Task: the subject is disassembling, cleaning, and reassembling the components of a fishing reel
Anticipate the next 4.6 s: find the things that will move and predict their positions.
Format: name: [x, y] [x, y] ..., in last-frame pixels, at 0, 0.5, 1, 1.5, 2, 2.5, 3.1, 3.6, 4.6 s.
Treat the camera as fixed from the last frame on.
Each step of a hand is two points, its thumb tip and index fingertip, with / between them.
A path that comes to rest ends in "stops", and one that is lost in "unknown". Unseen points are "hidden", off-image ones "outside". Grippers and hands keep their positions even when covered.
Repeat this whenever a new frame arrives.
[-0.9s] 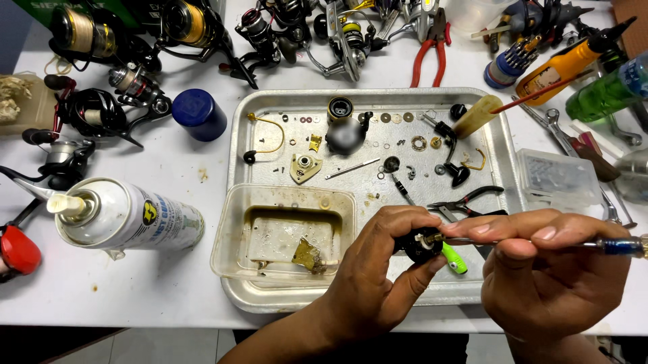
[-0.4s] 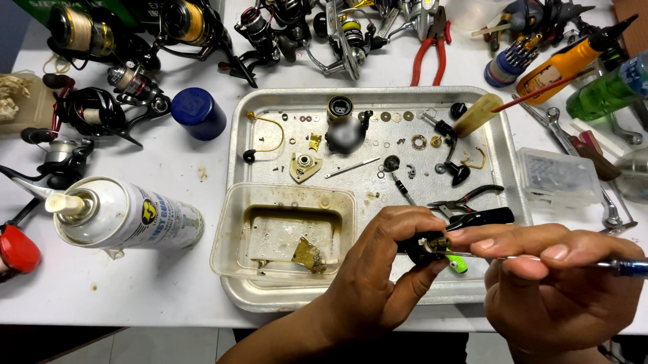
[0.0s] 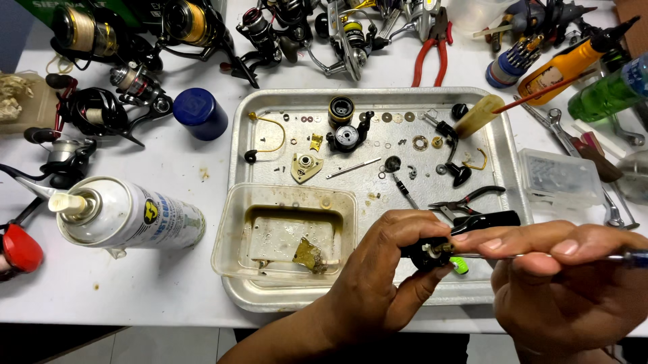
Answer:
black fishing reel body: [433, 251] [431, 242] [418, 237] [423, 242] [427, 249] [428, 250] [427, 253] [427, 255] [404, 225]
blue-handled precision screwdriver: [577, 259] [568, 169] [472, 196] [588, 196] [561, 256] [561, 253] [541, 293] [545, 288] [460, 230]
left hand: [444, 268]/[438, 228] [443, 262]/[438, 221] [433, 259]/[409, 222] [434, 261]/[404, 232] [441, 272]/[413, 240] [442, 275]/[415, 242] [440, 276]/[415, 245] [442, 279]/[413, 248] [414, 245]/[388, 223]
right hand: [524, 257]/[559, 258] [558, 184]/[558, 168] [489, 218]/[477, 194] [549, 196]/[559, 190] [529, 227]/[486, 257] [527, 248]/[557, 242] [591, 309]/[550, 289] [594, 317]/[571, 287] [468, 244]/[463, 231]

